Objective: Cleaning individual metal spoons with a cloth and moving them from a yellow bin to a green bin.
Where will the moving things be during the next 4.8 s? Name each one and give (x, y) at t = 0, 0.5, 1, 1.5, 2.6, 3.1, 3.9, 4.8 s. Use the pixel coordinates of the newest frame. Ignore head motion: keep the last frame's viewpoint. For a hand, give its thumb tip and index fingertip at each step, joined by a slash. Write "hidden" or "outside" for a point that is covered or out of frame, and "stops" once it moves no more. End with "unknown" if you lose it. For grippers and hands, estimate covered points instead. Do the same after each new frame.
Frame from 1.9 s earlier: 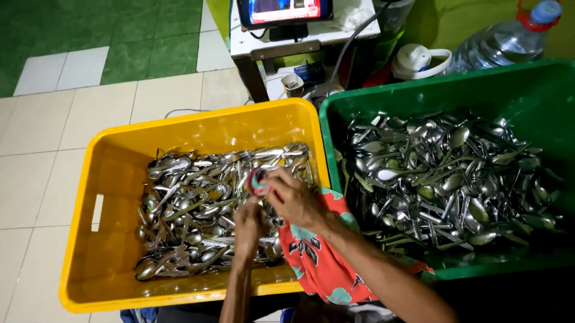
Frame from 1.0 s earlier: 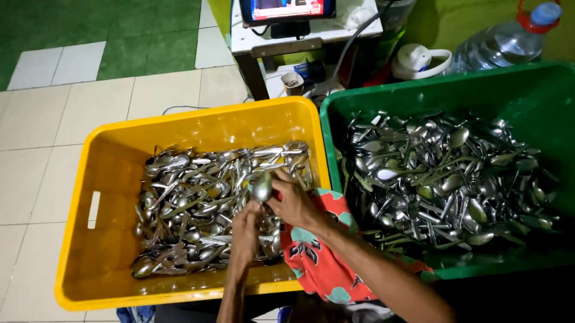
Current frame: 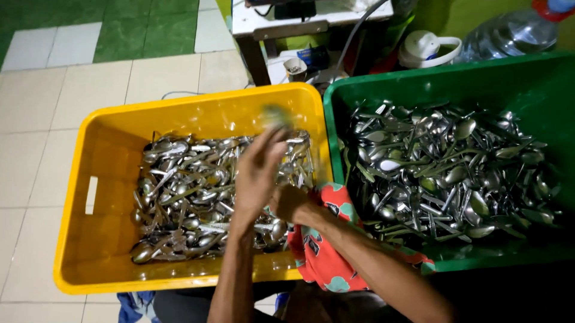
red floral cloth: (325, 247) (330, 248) (330, 245) (328, 241) (322, 241) (315, 221) (316, 230) (315, 234)
metal spoon: hidden hidden hidden hidden hidden (217, 154) (240, 151) (238, 153)
left hand: (289, 146)/(282, 124) (222, 145)/(222, 138) (280, 158)/(270, 137) (251, 140)/(253, 127) (258, 211)/(265, 209) (231, 176)/(235, 175) (271, 175)/(260, 179) (261, 171)/(253, 181)
right hand: (273, 204)/(276, 206) (286, 221)/(287, 222) (285, 222)/(285, 222) (280, 229)/(275, 208) (277, 190)/(267, 189) (298, 152)/(296, 151) (290, 153)/(286, 160) (278, 172)/(280, 165)

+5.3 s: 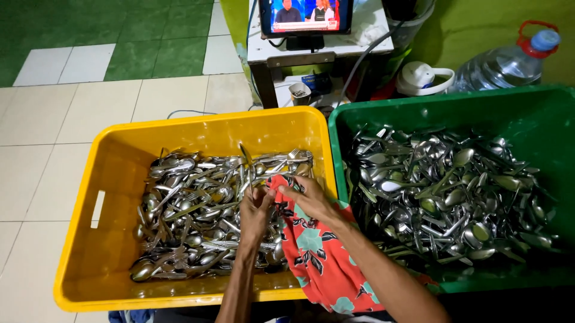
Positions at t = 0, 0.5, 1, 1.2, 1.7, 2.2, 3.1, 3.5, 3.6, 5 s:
metal spoon: (248, 168) (260, 170) (256, 178) (244, 176) (245, 177) (268, 193) (273, 192) (260, 196) (258, 200) (268, 200)
left hand: (272, 193)/(263, 199) (277, 197)/(266, 200) (270, 189)/(262, 204) (269, 194)/(259, 204) (245, 196)/(256, 205) (266, 209)/(276, 220) (256, 211)/(270, 220) (253, 210)/(266, 217) (251, 210)/(265, 216) (266, 223)/(267, 221)
right hand: (285, 189)/(285, 182) (298, 169)/(295, 173) (296, 183)/(297, 183) (287, 196)/(290, 193) (292, 175)/(295, 165) (278, 174)/(278, 171) (293, 163)/(294, 159) (275, 185)/(267, 177) (269, 191)/(258, 184) (282, 179)/(277, 175)

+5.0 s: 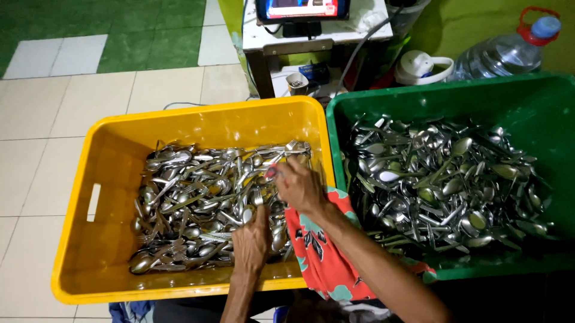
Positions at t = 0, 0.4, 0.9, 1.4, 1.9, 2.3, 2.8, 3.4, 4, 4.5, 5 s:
metal spoon: (267, 193) (273, 192) (272, 188) (253, 185) (250, 184) (262, 175) (273, 178) (277, 177) (255, 184) (250, 187) (267, 187)
left hand: (265, 216)/(266, 213) (267, 213)/(268, 215) (265, 209)/(265, 208) (253, 205)/(261, 207) (252, 205)/(260, 208) (260, 198)/(269, 197) (280, 203)/(285, 203) (295, 208)/(285, 223) (232, 162)/(253, 170) (216, 160)/(236, 161) (258, 157)/(278, 165)
right hand: (280, 171)/(275, 168) (290, 161)/(295, 147) (284, 161)/(283, 171) (286, 175)/(296, 162) (278, 186)/(289, 171) (284, 162)/(269, 179) (276, 182)/(279, 182) (280, 172)/(282, 171) (261, 193)/(261, 194) (264, 199)/(268, 200) (273, 189)/(273, 193)

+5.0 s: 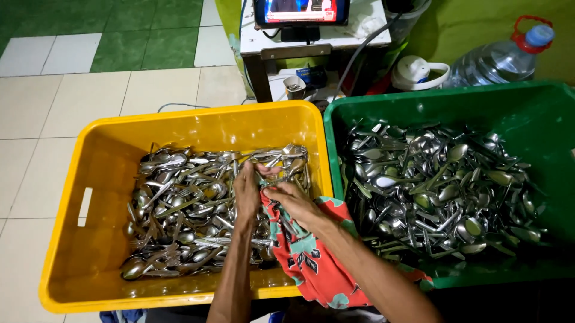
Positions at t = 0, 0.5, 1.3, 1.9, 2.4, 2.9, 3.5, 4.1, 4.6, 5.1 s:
metal spoon: (264, 190) (246, 192) (241, 196) (264, 216) (277, 210) (250, 189) (255, 180) (265, 188) (266, 192) (267, 183)
left hand: (255, 160)/(276, 168) (215, 167)/(234, 176) (211, 172)/(227, 179) (243, 163)/(269, 164) (256, 163)/(278, 158) (224, 165)/(249, 165) (233, 169)/(235, 166) (269, 167)/(286, 171) (248, 159)/(275, 156) (254, 164)/(265, 155)
right hand: (270, 192)/(270, 196) (265, 207)/(263, 214) (260, 217)/(264, 222) (268, 191)/(268, 182) (289, 169)/(291, 160) (268, 207)/(265, 200) (276, 183)/(274, 189) (272, 185)/(265, 171) (273, 185)/(273, 176) (265, 189)/(260, 192)

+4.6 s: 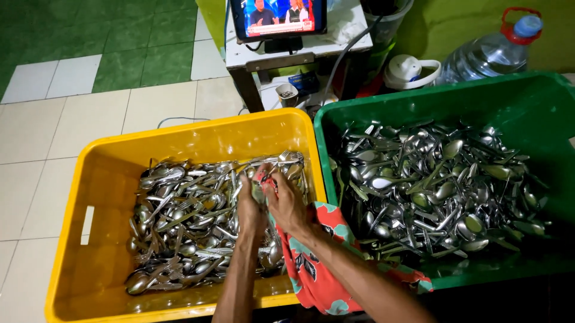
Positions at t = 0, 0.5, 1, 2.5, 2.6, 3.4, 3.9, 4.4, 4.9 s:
red floral cloth: (319, 260) (319, 261) (320, 260) (327, 265) (327, 267) (323, 261) (314, 251) (322, 255) (314, 247)
metal spoon: (261, 197) (262, 189) (230, 205) hidden hidden hidden hidden hidden hidden
metal spoon: hidden hidden hidden hidden hidden (234, 161) (241, 164) (234, 183) (237, 198)
left hand: (240, 167)/(268, 161) (247, 171)/(258, 161) (209, 188)/(206, 180) (240, 165)/(233, 170) (241, 169)/(240, 172) (218, 172)/(215, 162) (226, 168)/(231, 174) (210, 171)/(219, 175) (206, 174)/(215, 177)
right hand: (268, 190)/(268, 181) (261, 195)/(256, 198) (253, 233)/(258, 228) (263, 249)/(272, 247) (267, 248)/(275, 247) (264, 239)/(260, 233) (265, 176)/(257, 162) (260, 193)/(251, 184) (288, 178)/(287, 174)

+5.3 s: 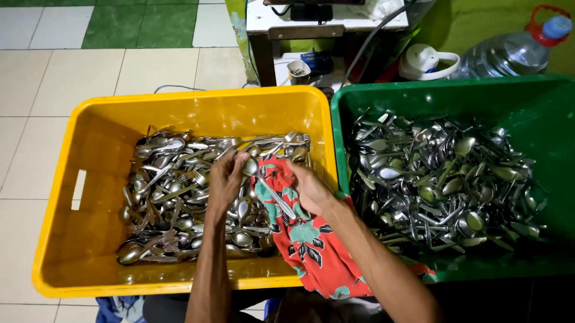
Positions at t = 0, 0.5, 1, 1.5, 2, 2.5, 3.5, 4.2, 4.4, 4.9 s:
red floral cloth: (310, 235) (314, 245) (316, 246) (315, 246) (316, 245) (320, 245) (316, 246) (322, 239) stops
metal spoon: (269, 189) (260, 179) (240, 181) (273, 193) (252, 175) (282, 143) (258, 157) (267, 157) (273, 170) (275, 171)
left hand: (250, 154)/(252, 167) (251, 163)/(251, 176) (215, 154)/(222, 161) (258, 163)/(256, 175) (236, 153)/(238, 168) (287, 198)/(285, 203) (265, 161)/(278, 161) (263, 175)/(276, 182) (269, 181)/(280, 193) (266, 184)/(282, 191)
right hand: (291, 157)/(280, 162) (269, 189)/(268, 196) (274, 197)/(274, 209) (269, 185)/(265, 190) (272, 188)/(276, 199) (291, 161)/(294, 175) (273, 178)/(276, 188) (283, 161)/(283, 153) (272, 170)/(276, 160) (284, 150)/(287, 143)

